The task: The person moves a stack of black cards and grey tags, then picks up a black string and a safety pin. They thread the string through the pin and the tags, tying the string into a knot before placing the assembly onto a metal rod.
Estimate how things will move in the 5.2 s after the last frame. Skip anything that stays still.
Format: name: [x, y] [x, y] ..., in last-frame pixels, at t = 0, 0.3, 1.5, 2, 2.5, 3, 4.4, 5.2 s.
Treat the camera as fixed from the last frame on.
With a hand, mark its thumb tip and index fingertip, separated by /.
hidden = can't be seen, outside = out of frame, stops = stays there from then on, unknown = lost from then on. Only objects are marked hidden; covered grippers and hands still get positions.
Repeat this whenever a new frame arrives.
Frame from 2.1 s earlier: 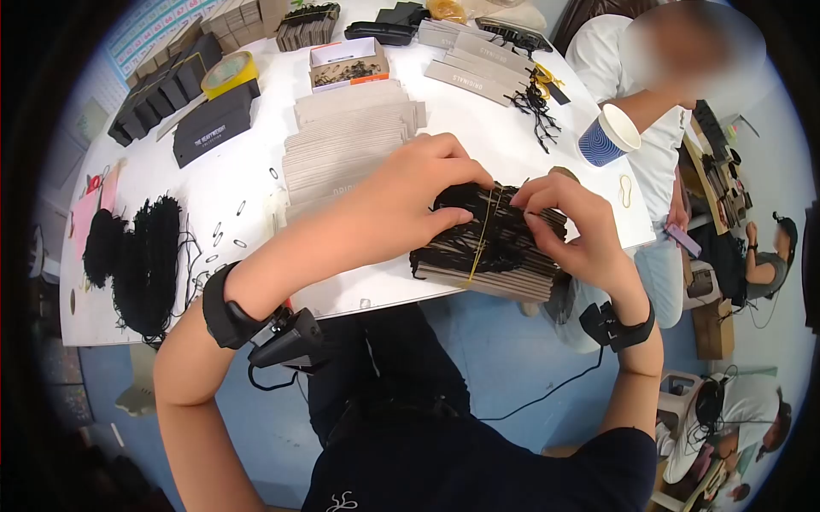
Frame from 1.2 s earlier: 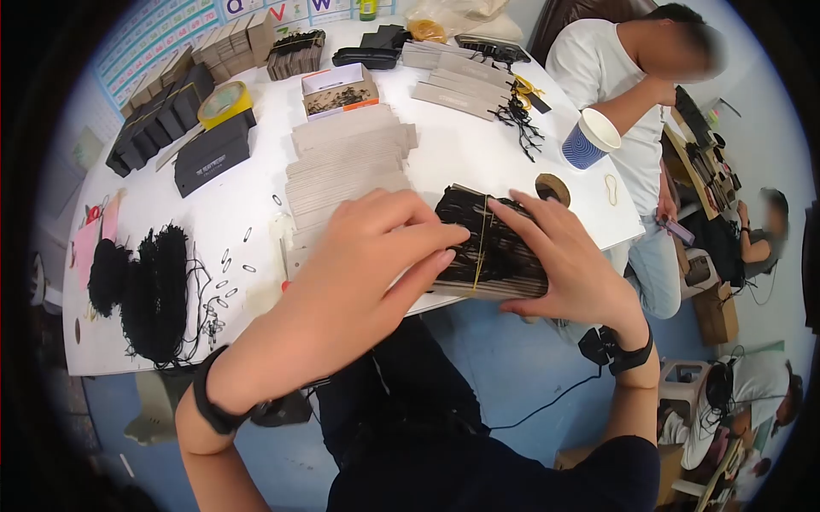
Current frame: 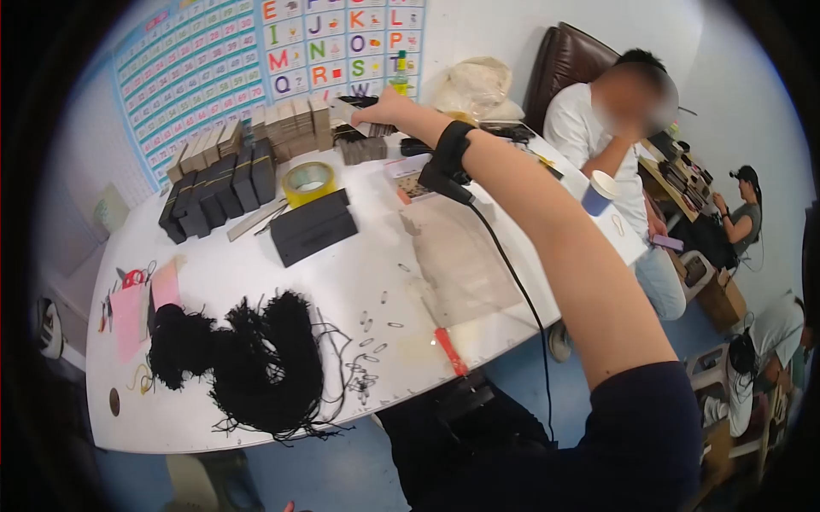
banded bundle of grey tags with black strings: [360, 115] [350, 126] [351, 131] [362, 129] stops
stack of black cards: [263, 170] [263, 170] [263, 170] [263, 170] [263, 170] [263, 170] [448, 399] [453, 416]
yellow rubber band: hidden hidden hidden hidden hidden hidden [517, 468] [542, 441]
left hand: outside/[294, 504] [273, 498]/[281, 490] [285, 477]/[304, 480] [288, 471]/[295, 463] [329, 489]/[335, 480] [307, 498]/[316, 491] outside/[365, 409] [473, 471]/[457, 383]
right hand: [357, 127]/[384, 107] [338, 140]/[373, 118] [339, 159]/[355, 124] [365, 129]/[379, 94] [489, 214]/[462, 183] [274, 145]/[282, 139] [546, 448]/[482, 365] [557, 388]/[516, 400]

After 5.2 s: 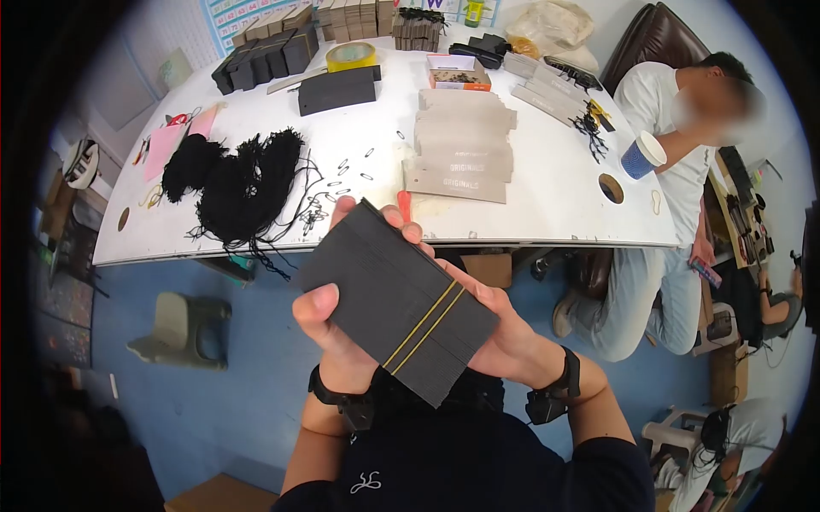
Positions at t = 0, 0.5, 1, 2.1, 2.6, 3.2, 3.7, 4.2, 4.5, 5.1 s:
stack of black cards: [395, 301] [385, 294] [361, 275] [330, 263] [327, 257] [313, 288] [359, 29] [333, 112] [340, 113] [331, 112]
yellow rubber band: [424, 328] [422, 319] [463, 306] hidden hidden hidden hidden hidden hidden hidden
left hand: [316, 296]/[350, 197] [314, 292]/[336, 202] [313, 294]/[297, 210] [272, 263]/[281, 194] [275, 294]/[261, 167] [254, 335]/[262, 135] [167, 273]/[187, 211] [192, 273]/[204, 250] [197, 270]/[210, 251] [211, 272]/[225, 260]
right hand: [471, 272]/[428, 274] [458, 268]/[457, 283] [467, 273]/[482, 273] [606, 121]/[608, 113] [377, 217]/[368, 197] [381, 328]/[336, 326] [342, 77]/[359, 30] [340, 128]/[342, 90] [348, 122]/[340, 74] [331, 126]/[304, 107]

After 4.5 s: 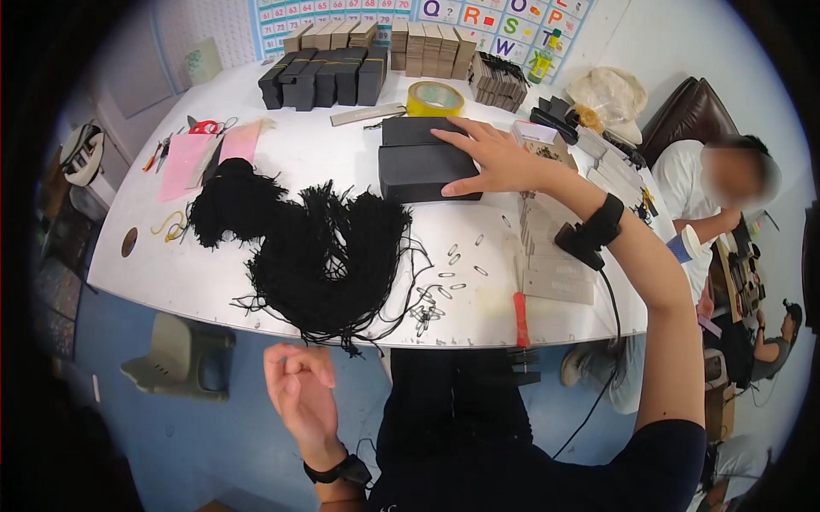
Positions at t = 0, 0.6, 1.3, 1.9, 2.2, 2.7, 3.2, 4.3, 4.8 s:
stack of black cards: [429, 173] [427, 174] [450, 179] stops
black string: hidden hidden hidden hidden hidden hidden hidden [457, 343] [449, 370]
left hand: [286, 380]/[293, 347] [322, 392]/[329, 370] [315, 386]/[325, 372] [326, 387]/[334, 376] [373, 420]/[376, 405] [512, 397]/[525, 368] [367, 333]/[366, 321] [444, 348]/[448, 344] [402, 368]/[431, 360]
right hand: [451, 195]/[441, 130] [434, 196]/[403, 165] [455, 179]/[434, 140] [575, 297]/[582, 273] [575, 307]/[582, 284] [590, 316]/[598, 298] [563, 367]/[569, 355] [503, 399]/[458, 331] [533, 372]/[482, 363]

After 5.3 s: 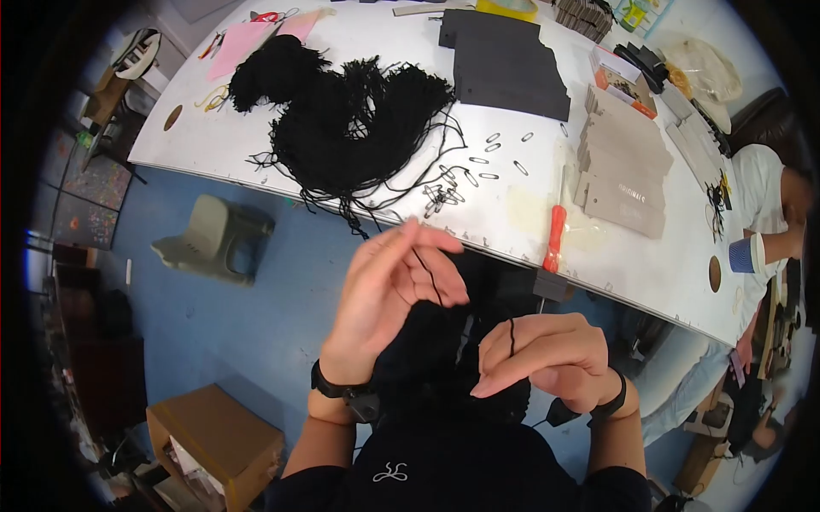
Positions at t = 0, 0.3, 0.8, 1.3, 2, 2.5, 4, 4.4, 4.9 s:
black string: [438, 297] [485, 305] [454, 290] [491, 321] [512, 337] [557, 317] [522, 312] [517, 306] [514, 319]
left hand: [404, 221]/[454, 249] [472, 285]/[516, 301] [459, 286]/[453, 336] [511, 352]/[492, 371] [512, 363]/[531, 349] [547, 322]/[560, 320] [539, 308]/[545, 310] [525, 300]/[528, 297] [526, 308]/[524, 308]
right hand: [533, 371]/[482, 381] [533, 344]/[482, 355] [519, 367]/[521, 334] [506, 341]/[510, 321] [528, 329]/[525, 328] [555, 320]/[628, 214] [565, 312]/[557, 300] [562, 316]/[556, 291] [545, 331]/[550, 284]

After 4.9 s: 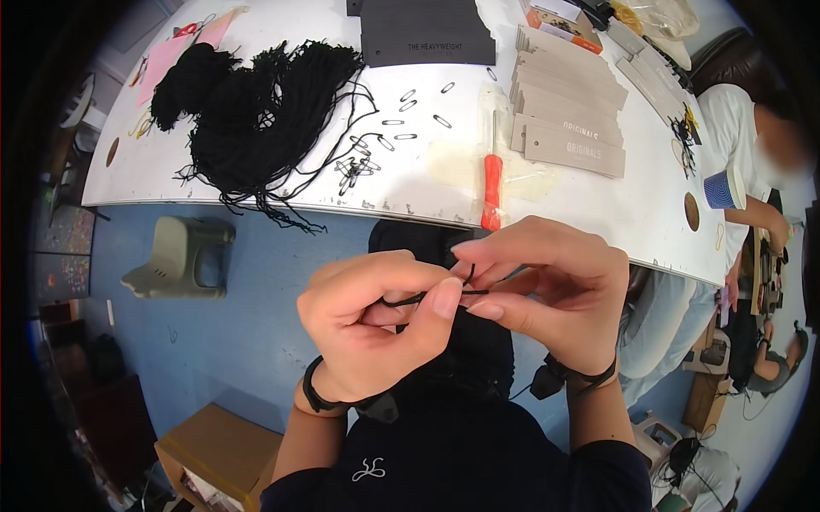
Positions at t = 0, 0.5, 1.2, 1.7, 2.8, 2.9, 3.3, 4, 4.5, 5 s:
black string: [433, 296] [429, 296] [409, 303] [385, 289] [398, 227] [397, 226] [403, 214] [415, 218] stops
black safety pin: [442, 122] [442, 122] [442, 122] [442, 122] [434, 119] [432, 119] [430, 187] [431, 198] [438, 201] [437, 204]
left hand: [449, 281]/[445, 280] [457, 289]/[450, 289] [444, 290]/[452, 275] [423, 279]/[421, 275] [389, 230]/[386, 225] [388, 229]/[384, 227] [405, 209]/[402, 206] [413, 218]/[410, 210] [417, 223]/[418, 216] [421, 220]/[415, 216]
right hand: [476, 304]/[468, 248] [483, 295]/[474, 269] [470, 300]/[468, 292] [450, 271]/[452, 263] [471, 134]/[464, 131] [467, 128]/[464, 125] [452, 202]/[453, 186] [447, 210]/[450, 196] [453, 213]/[457, 196] [453, 219]/[458, 201]

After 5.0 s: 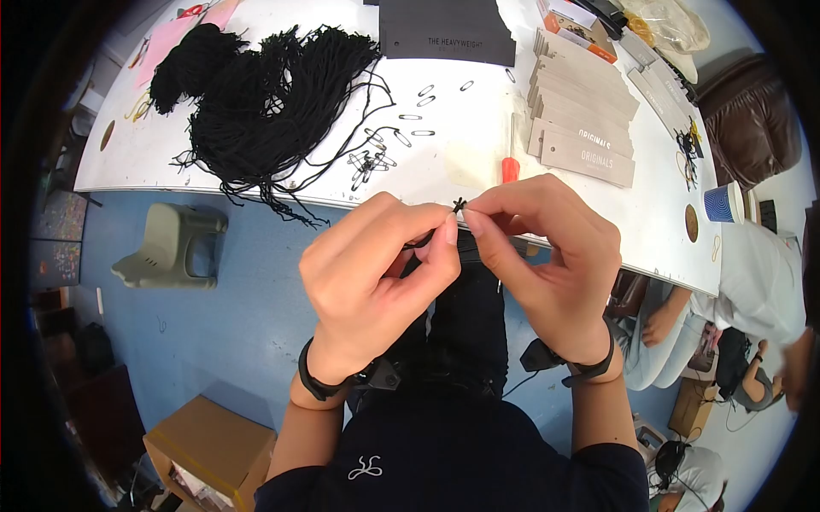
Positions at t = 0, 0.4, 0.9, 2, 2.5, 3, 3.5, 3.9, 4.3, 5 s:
black string: [445, 221] [447, 223] [440, 253] [454, 230] [436, 252] [475, 262] [478, 248] [478, 247] [482, 236] [464, 224]
black safety pin: [464, 207] [462, 216] [472, 242] [477, 211] [470, 246] [482, 258] [478, 261] [475, 263] [472, 265] [496, 231]
left hand: [443, 222]/[439, 218] [443, 222]/[441, 210] [444, 242]/[447, 227] [430, 258]/[441, 272] [451, 258]/[462, 250] [474, 276]/[466, 262] [470, 248]/[467, 234] [465, 249]/[478, 249] [470, 236]/[476, 225] [454, 221]/[454, 202]
right hand: [477, 223]/[485, 205] [475, 229]/[483, 215] [480, 241]/[481, 183] [493, 220]/[501, 208] [484, 273]/[489, 252] [492, 262]/[495, 248] [488, 253]/[492, 238] [496, 243]/[500, 226] [487, 256]/[490, 223] [498, 228]/[502, 208]

